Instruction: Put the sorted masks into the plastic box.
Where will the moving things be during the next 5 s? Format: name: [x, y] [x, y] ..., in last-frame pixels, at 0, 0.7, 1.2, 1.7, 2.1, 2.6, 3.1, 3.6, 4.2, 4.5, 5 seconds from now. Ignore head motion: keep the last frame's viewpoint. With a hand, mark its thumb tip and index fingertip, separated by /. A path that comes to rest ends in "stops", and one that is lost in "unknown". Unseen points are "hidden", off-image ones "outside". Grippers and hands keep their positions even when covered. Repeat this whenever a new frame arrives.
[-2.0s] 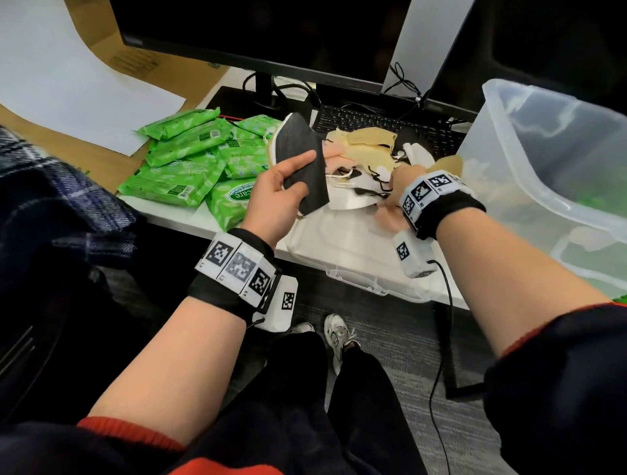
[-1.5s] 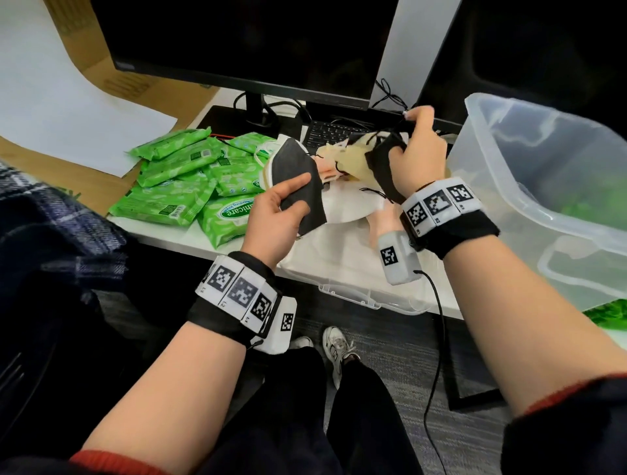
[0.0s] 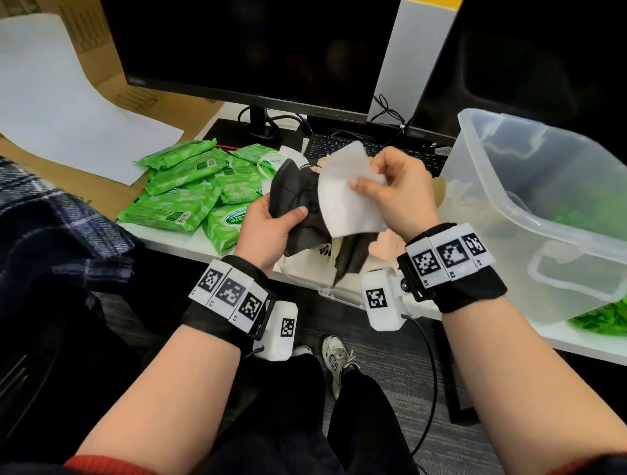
stack of face masks: [297, 204] [310, 211] [304, 207] [290, 203] [284, 205] [295, 218] [295, 228] [300, 219] [311, 221] [312, 220] [306, 210]
white face mask: [348, 191] [315, 206] [306, 202] [292, 203] [286, 207] [298, 221] [296, 243] [300, 224] hidden hidden hidden
beige face mask: hidden hidden hidden hidden [371, 174] [313, 171] [328, 218] [328, 155] [319, 221] [318, 220] [309, 219]
black face mask: [353, 253] [353, 264] [353, 273] stops
left hand: [303, 210]/[306, 195] [279, 177]/[317, 183] [289, 188]/[306, 190] [279, 200]/[283, 182] [276, 204]/[271, 182] [283, 196]/[296, 187] [316, 213]/[323, 206] [265, 166]/[312, 199] [310, 218]/[316, 209] [318, 218]/[322, 212] [312, 212]/[277, 143]
right hand: [348, 180]/[371, 179] [308, 192]/[324, 190] [345, 183]/[351, 225] [352, 250]/[340, 224] [382, 165]/[381, 165] [336, 168]/[327, 136] [318, 198]/[320, 179] [330, 177]/[336, 177] [328, 194]/[342, 193] [323, 194]/[336, 175] [314, 194]/[326, 189]

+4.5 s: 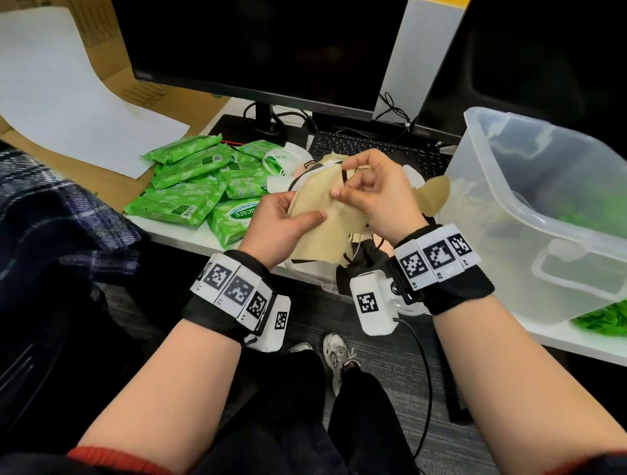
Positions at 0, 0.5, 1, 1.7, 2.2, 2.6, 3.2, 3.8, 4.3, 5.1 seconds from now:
stack of face masks: [317, 215] [312, 205] [312, 209] [320, 216] [320, 217] [321, 214] [330, 207] [334, 188] [325, 187] [281, 191]
beige face mask: [323, 215] [314, 214] [326, 219] [324, 221] [323, 220] [322, 219] [332, 207] [334, 188] [325, 187] [281, 191]
left hand: [323, 213]/[328, 207] [317, 207]/[284, 137] [294, 193]/[313, 181] [322, 215]/[326, 198] [315, 223]/[310, 161] [313, 220]/[323, 182] [323, 212]/[322, 190] [317, 172]/[298, 175] [310, 210]/[297, 144] [284, 202]/[283, 171]
right hand: [328, 190]/[342, 170] [320, 189]/[332, 184] [332, 200]/[318, 193] [310, 202]/[323, 163] [307, 203]/[326, 181] [311, 214]/[319, 201] [334, 199]/[358, 161] [345, 169]/[349, 156] [351, 201]/[364, 165] [362, 267]/[374, 251]

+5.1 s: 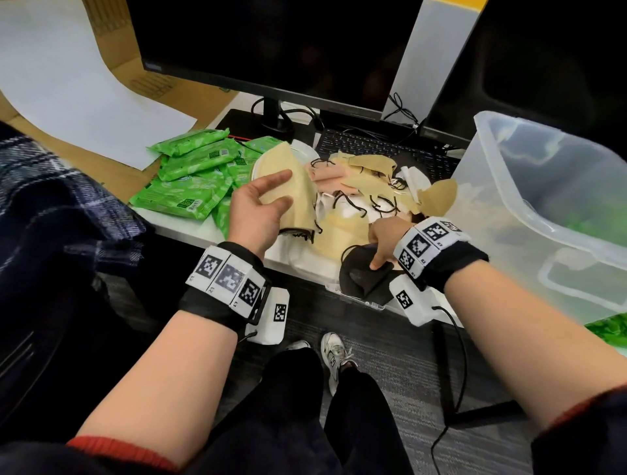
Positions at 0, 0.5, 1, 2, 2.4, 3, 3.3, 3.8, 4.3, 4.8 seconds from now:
stack of face masks: [288, 188] [280, 186] [287, 201] [300, 209] [329, 225] [298, 201] [322, 215] [325, 217] [331, 230] [333, 240]
beige face mask: [288, 188] [280, 186] [287, 201] [300, 209] hidden hidden hidden hidden hidden hidden
black face mask: [366, 273] [340, 247] [354, 180] [366, 190] [348, 226] [307, 198] [340, 219] [343, 222] [353, 241] [350, 244]
left hand: [291, 199]/[291, 169] [281, 198]/[281, 168] [284, 189]/[288, 183] [299, 201]/[293, 156] [327, 219]/[331, 205] [293, 198]/[290, 173] [312, 205]/[320, 181] [315, 210]/[329, 187] [339, 228]/[345, 204] [333, 235]/[334, 170]
right hand: [366, 268]/[378, 252] [345, 236]/[348, 217] [364, 173]/[375, 177] [383, 179]/[385, 163] [354, 203]/[344, 172] [377, 211]/[371, 222] [333, 188]/[343, 186] [344, 194]/[357, 198] [342, 213]/[351, 179] [332, 220]/[344, 197]

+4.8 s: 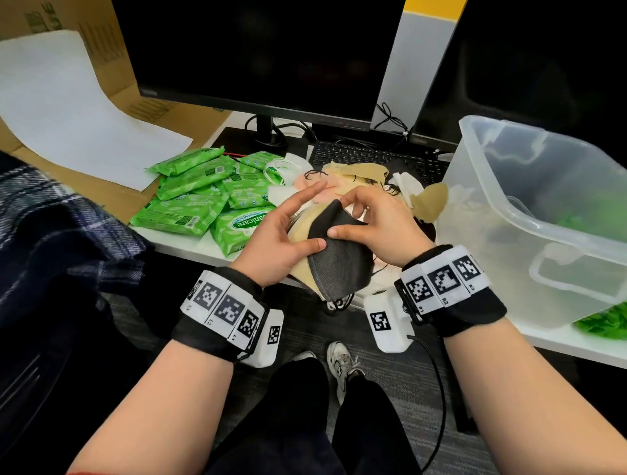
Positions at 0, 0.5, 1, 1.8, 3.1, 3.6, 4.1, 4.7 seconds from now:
stack of face masks: [326, 248] [309, 222] [326, 231] [297, 193] [234, 181] [288, 194] [304, 191] [300, 190]
black face mask: [340, 251] [342, 219] [328, 231] [297, 193] [237, 182] [291, 193] [301, 167] [296, 171]
white face mask: hidden hidden hidden hidden [303, 177] [342, 139] [362, 154] [363, 159]
pink face mask: hidden hidden hidden hidden [310, 189] [307, 159] [324, 190] [321, 194]
left hand: [327, 243]/[324, 181] [298, 211]/[315, 204] [322, 239]/[329, 201] [276, 197]/[226, 152] [232, 188]/[230, 161] [293, 174]/[298, 180] [307, 194]/[307, 172] [295, 199]/[308, 180]
right hand: [324, 228]/[335, 206] [353, 201]/[358, 195] [329, 209]/[358, 166] [310, 202]/[321, 177] [319, 171]/[313, 176] [333, 145]/[325, 138] [350, 166]/[340, 157] [357, 154]/[345, 145]

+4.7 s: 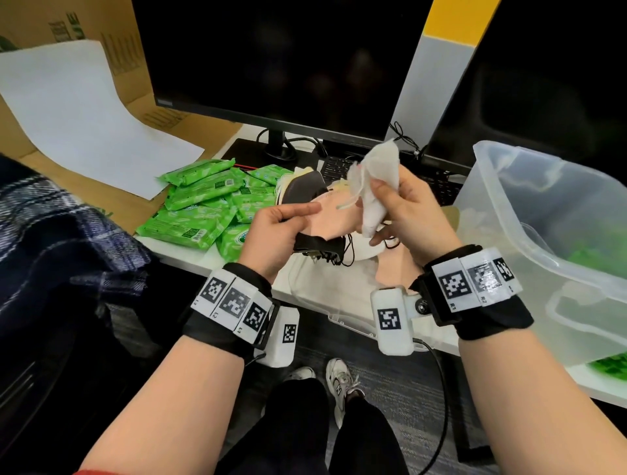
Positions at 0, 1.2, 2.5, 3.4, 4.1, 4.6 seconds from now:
stack of face masks: [310, 211] [298, 194] [292, 187] [305, 184] [321, 219] [337, 217]
black face mask: [307, 191] [298, 181] [290, 175] [308, 172] [322, 219] hidden
white face mask: [377, 184] [349, 198] [352, 210] [352, 218] [358, 195] hidden
pink face mask: [331, 215] [315, 205] [329, 178] hidden [350, 189] [349, 241]
left hand: [305, 219]/[319, 200] [323, 226]/[318, 199] [306, 200]/[311, 191] [323, 222]/[321, 190] [294, 180]/[323, 191] [323, 233]/[342, 209]
right hand: [371, 178]/[360, 169] [360, 187]/[362, 197] [358, 208]/[357, 199] [354, 196]/[368, 170] [359, 189]/[378, 198] [356, 213]/[359, 186]

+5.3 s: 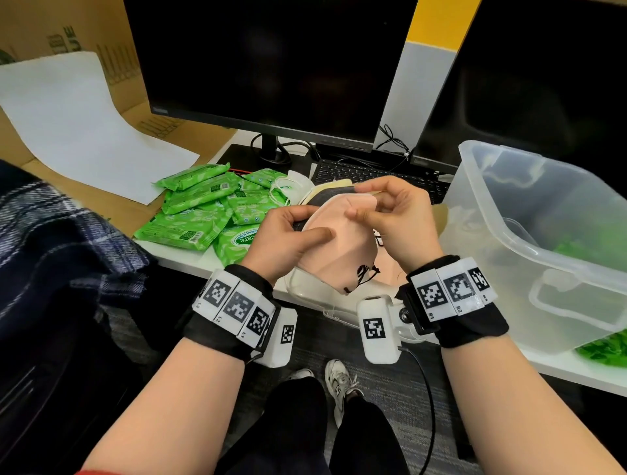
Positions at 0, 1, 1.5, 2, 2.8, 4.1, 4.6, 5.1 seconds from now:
stack of face masks: [331, 223] [335, 206] [333, 219] [325, 214] [293, 193] [316, 209] [315, 220] [329, 212]
pink face mask: [340, 240] [338, 208] [333, 219] [325, 214] [296, 195] [316, 216] [315, 230] hidden
pink face mask: [389, 269] [389, 269] [389, 269] [389, 269] [389, 269] [339, 192] [354, 185] [333, 210]
left hand: [335, 232]/[338, 217] [319, 199]/[276, 187] [309, 229]/[334, 197] [318, 222]/[322, 211] [284, 204]/[294, 186] [341, 219]/[326, 202] [311, 199]/[320, 204] [323, 202]/[329, 210]
right hand: [344, 213]/[356, 192] [331, 221]/[352, 191] [352, 217]/[360, 193] [362, 237]/[365, 196] [385, 219]/[388, 205] [338, 193]/[343, 188] [356, 165]/[363, 175] [331, 184]/[348, 173]

